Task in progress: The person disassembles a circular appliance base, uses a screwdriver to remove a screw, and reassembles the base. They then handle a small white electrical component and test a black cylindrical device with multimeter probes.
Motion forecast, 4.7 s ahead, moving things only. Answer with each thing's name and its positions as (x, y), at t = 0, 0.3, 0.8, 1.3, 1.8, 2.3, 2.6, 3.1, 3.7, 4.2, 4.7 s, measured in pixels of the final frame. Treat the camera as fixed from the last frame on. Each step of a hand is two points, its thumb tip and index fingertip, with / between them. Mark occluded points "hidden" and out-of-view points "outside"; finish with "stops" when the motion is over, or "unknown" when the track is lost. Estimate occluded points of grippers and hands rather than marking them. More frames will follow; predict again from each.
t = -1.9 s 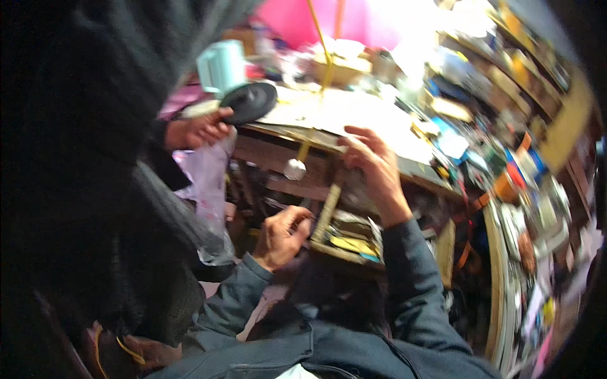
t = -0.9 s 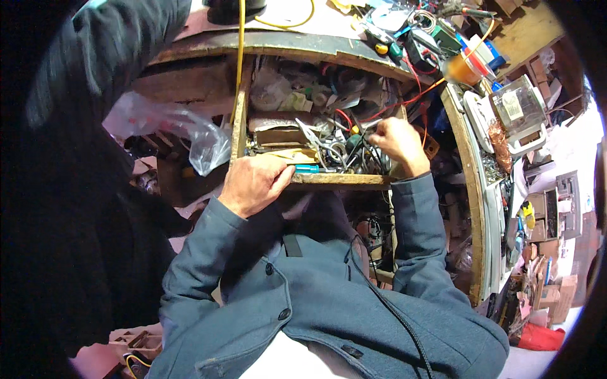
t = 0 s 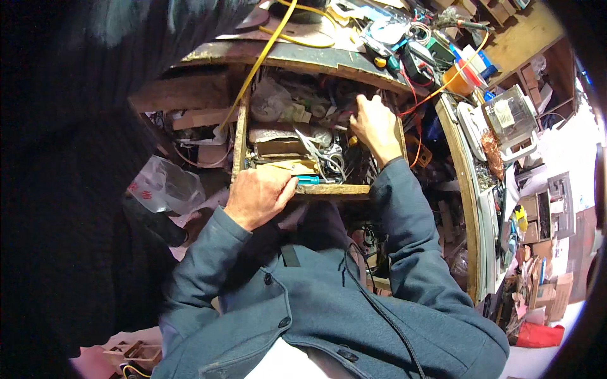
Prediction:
black electric kettle: (305, 9) (305, 9) (305, 9) (305, 9) (305, 9) (305, 9) (305, 9) (305, 9) outside outside (178, 29)
red and black multimeter probes: (349, 125) (366, 98) (341, 106) (290, 87) (333, 98) (336, 104) (332, 108) (340, 103) (343, 106) (343, 114) (324, 128)
left hand: (296, 184)/(285, 184) (298, 180)/(295, 178) (345, 129)/(327, 80) (293, 85)/(290, 84) (267, 95)/(269, 103) (292, 117)/(301, 120) (308, 113)/(312, 93) (292, 63)/(275, 29) outside outside (80, 43)/(68, 38)
right hand: (356, 112)/(362, 103) (370, 95)/(378, 91) (331, 91)/(336, 85) (310, 93)/(308, 87) (333, 74)/(333, 83) (333, 88)/(337, 89) (316, 99)/(309, 100) (339, 89)/(332, 97) (319, 104)/(318, 109) (318, 109)/(320, 111) (325, 112)/(319, 114)

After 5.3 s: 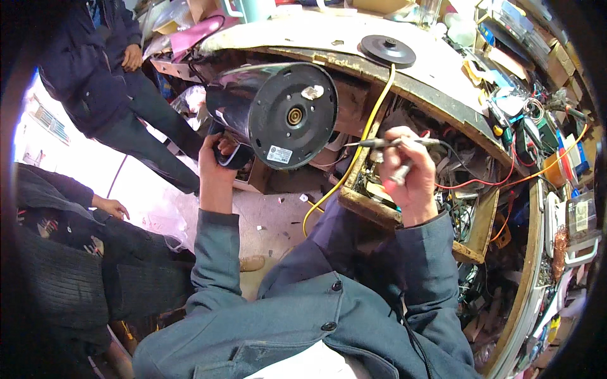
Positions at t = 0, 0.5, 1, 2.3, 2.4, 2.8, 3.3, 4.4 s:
black electric kettle: (270, 114) (279, 123) (284, 126) (296, 126) (290, 129) (295, 126) (279, 124) (289, 109)
red and black multimeter probes: (396, 153) (374, 132) (371, 130) (379, 135) (371, 136) (381, 137) (371, 131) (486, 166)
left hand: (217, 133)/(215, 139) (224, 136)/(223, 143) (229, 136)/(227, 146) (235, 132)/(237, 137) (233, 136)/(234, 143) (234, 134)/(235, 141) (225, 127)/(231, 127) (230, 114)/(231, 123)
right hand: (405, 143)/(388, 134) (371, 126)/(367, 121) (362, 119)/(360, 119) (369, 123)/(369, 123) (363, 124)/(363, 123) (363, 124)/(363, 124) (352, 122)/(351, 126) (462, 165)/(463, 177)

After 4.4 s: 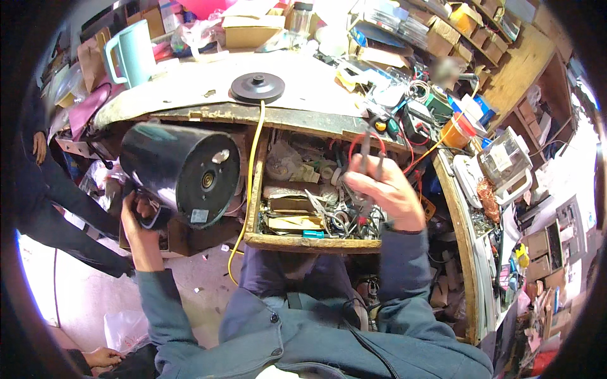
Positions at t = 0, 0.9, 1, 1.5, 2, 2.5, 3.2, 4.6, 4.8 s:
black electric kettle: (178, 172) (282, 70) (282, 69) (275, 61) (289, 77) (285, 65) (287, 69) (292, 62) (287, 63)
red and black multimeter probes: (370, 169) (370, 203) stops
long screwdriver with black and yellow handle: (369, 116) (369, 116) (369, 116) (369, 116) (369, 116) (369, 116) (370, 118) (393, 124) (391, 143)
left hand: (131, 188)/(134, 198) (223, 65)/(223, 70) (225, 64)/(226, 69) (227, 65)/(210, 61) (273, 91)/(266, 72) (241, 92)/(246, 79) (259, 104)/(254, 76) (275, 106)/(259, 68) (273, 110)/(251, 67)
right hand: (347, 176)/(353, 185) (366, 213)/(370, 204) (365, 214)/(369, 205) (365, 212)/(368, 204) (377, 217)/(381, 210) (378, 208)/(386, 196) (370, 133)/(372, 125) (413, 124)/(411, 127) (410, 164)/(407, 163)

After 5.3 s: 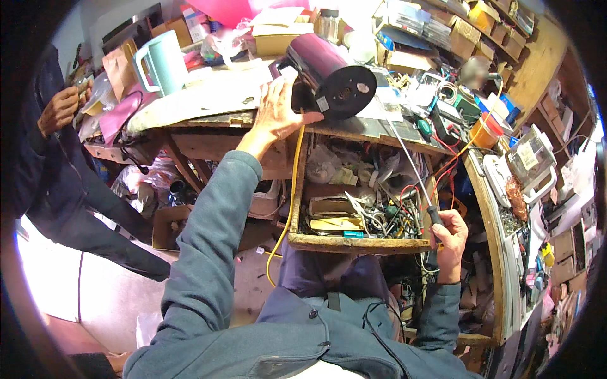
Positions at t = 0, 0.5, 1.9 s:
black electric kettle: (328, 74) (315, 70) (312, 70)
long screwdriver with black and yellow handle: (422, 188) (419, 189) (395, 171)
left hand: (320, 118)/(292, 72) (311, 105)/(282, 64) (308, 106)/(280, 64)
right hand: (436, 224)/(436, 218) (437, 230)/(436, 223) (432, 210)/(411, 194)

